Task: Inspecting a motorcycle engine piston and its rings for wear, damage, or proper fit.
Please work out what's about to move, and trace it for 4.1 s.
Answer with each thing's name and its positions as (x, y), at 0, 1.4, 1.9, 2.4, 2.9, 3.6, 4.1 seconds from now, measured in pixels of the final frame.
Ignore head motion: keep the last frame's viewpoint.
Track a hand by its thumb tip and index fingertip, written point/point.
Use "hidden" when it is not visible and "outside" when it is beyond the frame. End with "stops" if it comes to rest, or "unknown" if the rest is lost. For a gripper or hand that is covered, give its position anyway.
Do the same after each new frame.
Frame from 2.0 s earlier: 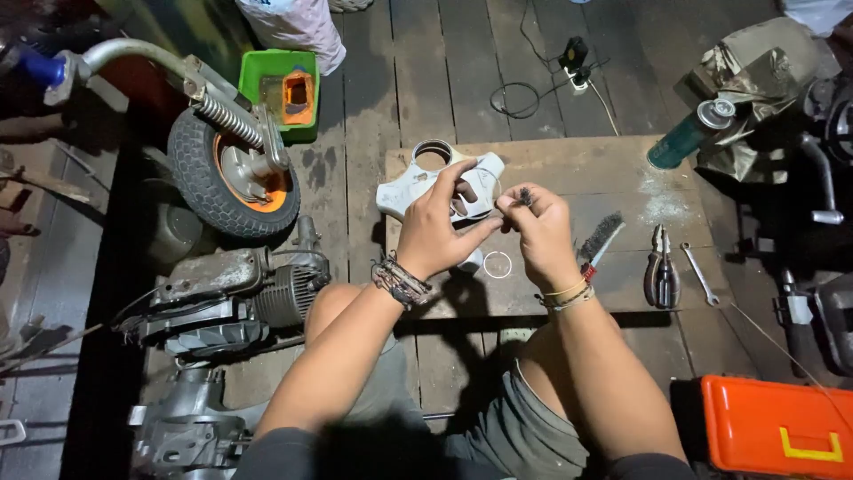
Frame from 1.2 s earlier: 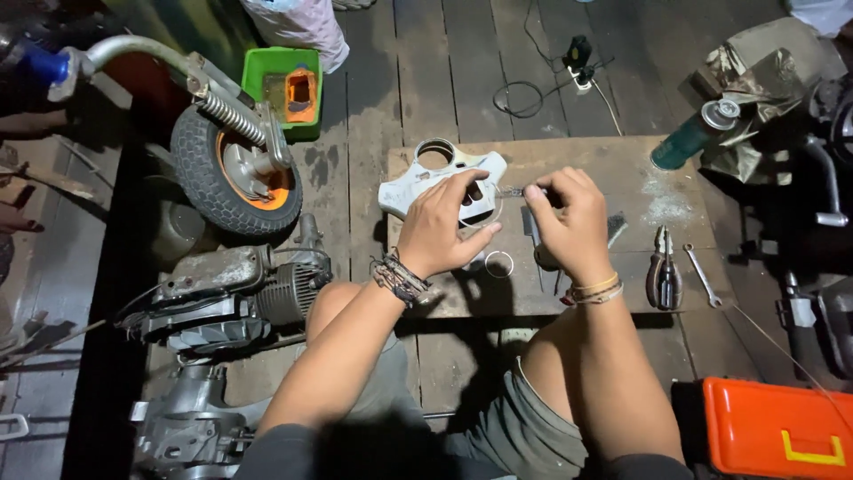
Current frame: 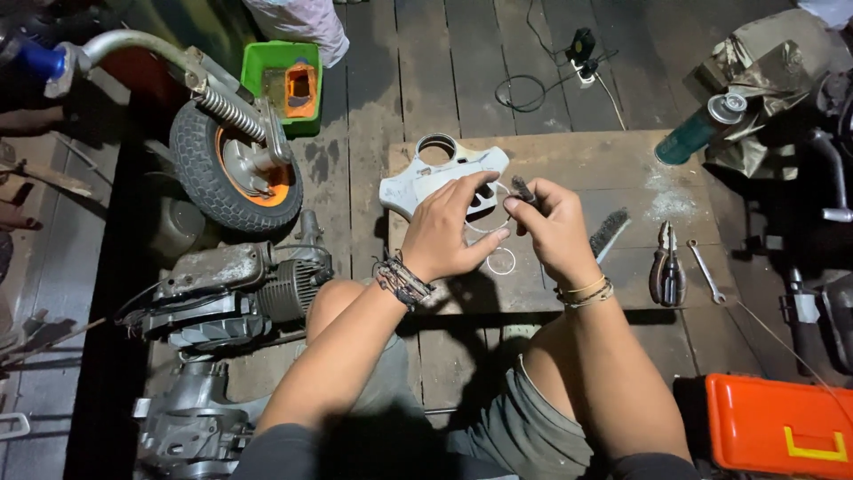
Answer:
right hand: (509, 203)/(514, 209) (530, 190)/(527, 195) (524, 199)/(518, 197) (531, 192)/(532, 184) (525, 198)/(518, 191) (525, 202)/(517, 197) (531, 198)/(533, 187)

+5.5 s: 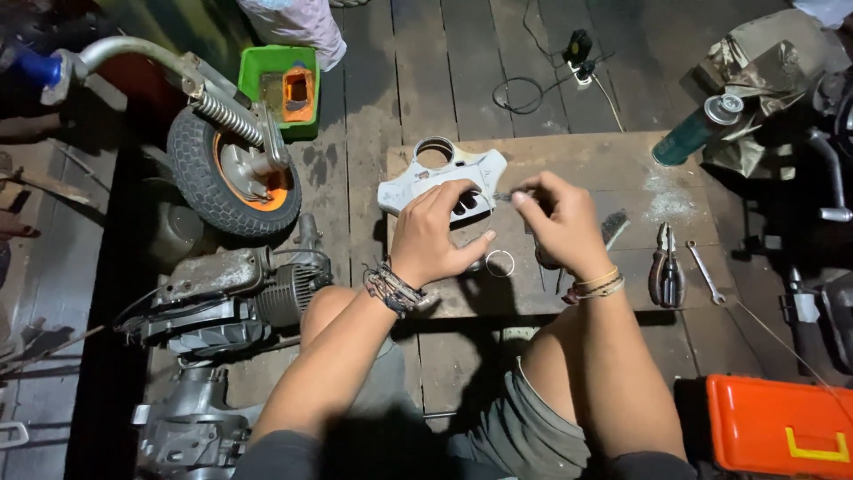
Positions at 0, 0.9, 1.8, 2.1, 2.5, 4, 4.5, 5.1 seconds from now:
small dark wire brush: (518, 195) (511, 207) (521, 201) (493, 213) (505, 204) (530, 190) (510, 206) (517, 194)
left hand: (494, 232)/(476, 187) (491, 234)/(475, 192) (491, 234)/(474, 194) (482, 234)/(465, 195) (483, 230)/(464, 192) (494, 234)/(475, 195) (496, 241)/(485, 200) (492, 231)/(470, 158)
right hand: (518, 197)/(519, 191) (508, 211)/(504, 203) (522, 209)/(521, 198) (494, 222)/(489, 207) (501, 213)/(494, 200) (531, 198)/(531, 186) (513, 211)/(510, 200) (494, 204)/(502, 213)

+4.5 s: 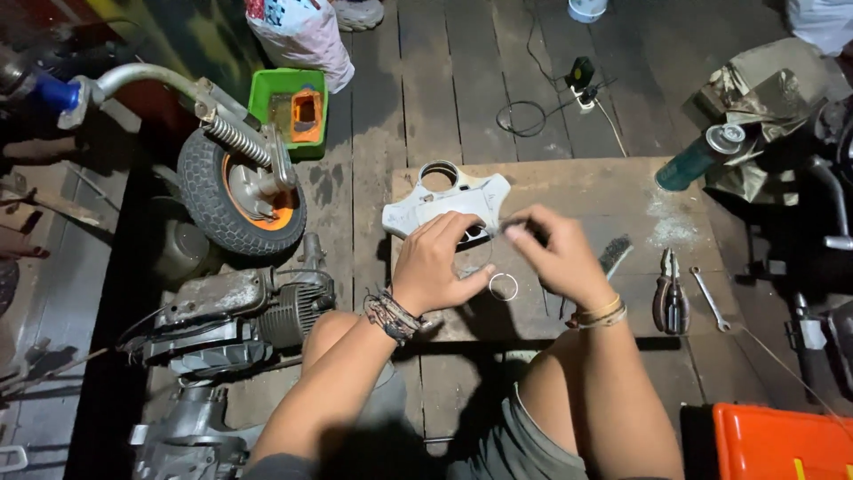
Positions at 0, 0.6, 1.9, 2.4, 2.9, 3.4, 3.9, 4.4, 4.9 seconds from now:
thin metal piston ring: (472, 248) (474, 228) (471, 242) (468, 225) (473, 241) (475, 259) (469, 258) (475, 261) (469, 233)
small dark wire brush: (509, 228) (515, 218) (510, 222) (509, 223) (526, 214) (509, 246) (517, 222) (500, 241) (505, 229)
left hand: (494, 264)/(483, 224) (490, 254)/(469, 183) (489, 268)/(480, 216) (498, 255)/(466, 190) (496, 265)/(476, 214) (497, 287)/(479, 238) (494, 289)/(476, 237) (496, 289)/(482, 235) (502, 264)/(467, 200)
right hand: (512, 234)/(510, 223) (492, 227)/(500, 235) (498, 239)/(503, 226) (490, 231)/(489, 236) (538, 220)/(521, 230) (510, 244)/(512, 261) (523, 221)/(521, 238) (497, 253)/(499, 255) (489, 236)/(495, 245)

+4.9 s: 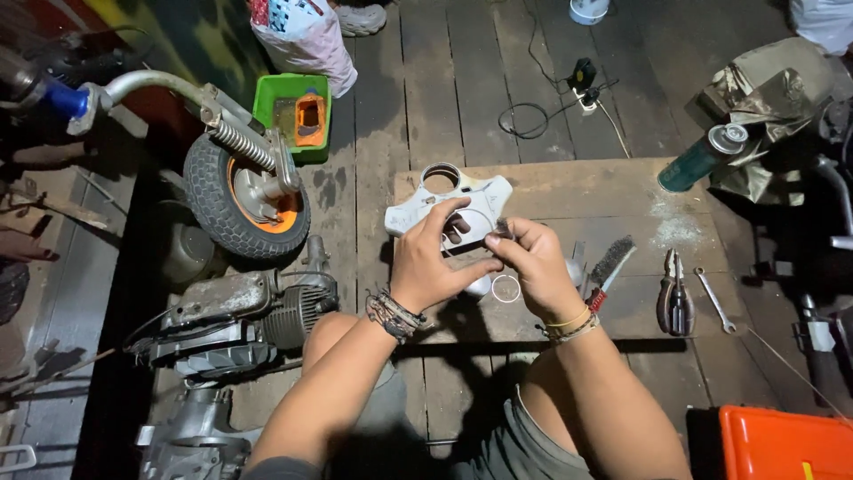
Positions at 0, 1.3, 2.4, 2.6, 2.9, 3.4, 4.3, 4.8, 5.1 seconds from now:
thin metal piston ring: (468, 235) (462, 255) (467, 232) (464, 235) (462, 243) (467, 247) (464, 233) (461, 239) (465, 248)
small dark wire brush: (504, 231) (510, 224) (511, 227) (509, 224) (512, 226) (512, 238) (502, 229) (522, 208) (520, 212)
left hand: (501, 265)/(466, 202) (494, 276)/(461, 235) (497, 261)/(466, 197) (489, 255)/(462, 210) (485, 264)/(458, 221) (486, 274)/(464, 228) (486, 259)/(463, 214) (480, 266)/(454, 231) (482, 278)/(460, 236)
right hand: (488, 237)/(495, 246) (521, 224)/(516, 235) (489, 236)/(490, 241) (507, 238)/(499, 233) (518, 219)/(518, 236) (520, 236)/(514, 251) (486, 240)/(491, 249) (533, 214)/(522, 211) (526, 219)/(519, 213)

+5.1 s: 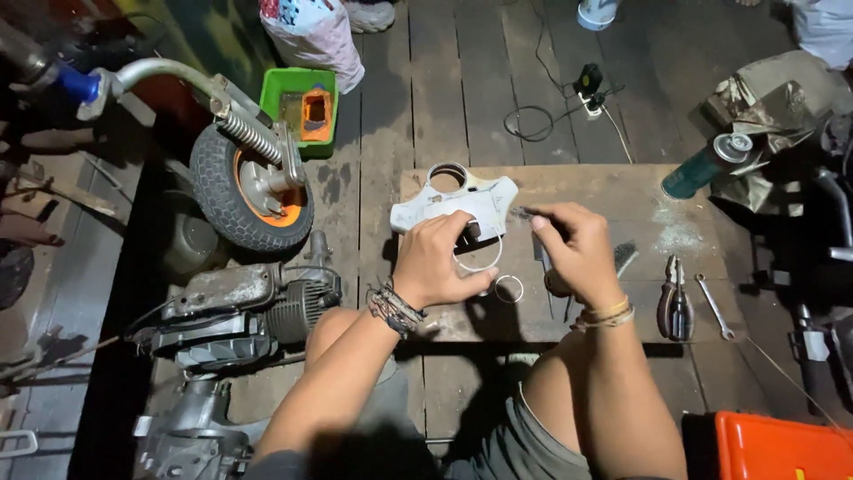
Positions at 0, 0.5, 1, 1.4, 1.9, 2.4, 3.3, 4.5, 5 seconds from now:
thin metal piston ring: (477, 247) (481, 253) (478, 232) (477, 246) (476, 251) (490, 226) (474, 231) stops
small dark wire brush: (532, 213) (507, 236) (518, 222) (505, 237) (519, 221) (519, 223) (529, 206) (508, 226) (516, 222)
left hand: (493, 277)/(472, 235) (498, 282)/(480, 236) (501, 258)/(475, 205) (497, 271)/(471, 236) (498, 277)/(468, 240) (494, 257)/(478, 192) (495, 253)/(473, 206) (465, 221)/(472, 249) (444, 199)/(492, 257)
right hand: (538, 221)/(531, 214) (500, 248)/(501, 247) (497, 230)/(496, 237) (519, 239)/(502, 243) (531, 221)/(525, 236) (504, 233)/(506, 243) (541, 225)/(524, 219) (494, 245)/(497, 221) (500, 230)/(499, 230)

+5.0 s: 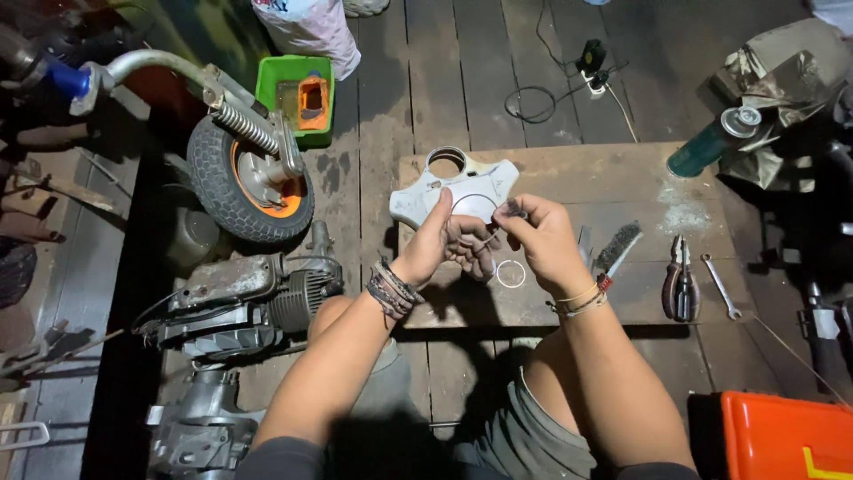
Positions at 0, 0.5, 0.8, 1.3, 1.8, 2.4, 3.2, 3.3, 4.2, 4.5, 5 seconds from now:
thin metal piston ring: (475, 220) (469, 230) (458, 221) (458, 220) (452, 218) (463, 224) (470, 231) (468, 228) (468, 238) (467, 232) (474, 225)
small dark wire brush: (514, 209) (505, 221) (502, 208) (507, 216) (519, 208) (497, 217) (512, 204) (500, 220) (501, 222) (514, 214) (511, 204)
left hand: (441, 188)/(491, 245) (454, 190)/(487, 210) (437, 192)/(466, 202) (439, 191)/(466, 194) (430, 193)/(456, 194) (441, 199)/(465, 187) (451, 193)/(485, 199) (450, 194)/(480, 196) (459, 207)/(480, 209) (459, 207)/(481, 211) (442, 184)/(487, 185)
right hand: (498, 218)/(497, 218) (504, 232)/(494, 222) (514, 218)/(506, 213) (495, 227)/(503, 213) (520, 211)/(527, 206) (487, 228)/(491, 219) (523, 207)/(510, 205) (506, 216)/(501, 215) (497, 232)/(502, 222) (510, 223)/(517, 206) (496, 212)/(495, 213)

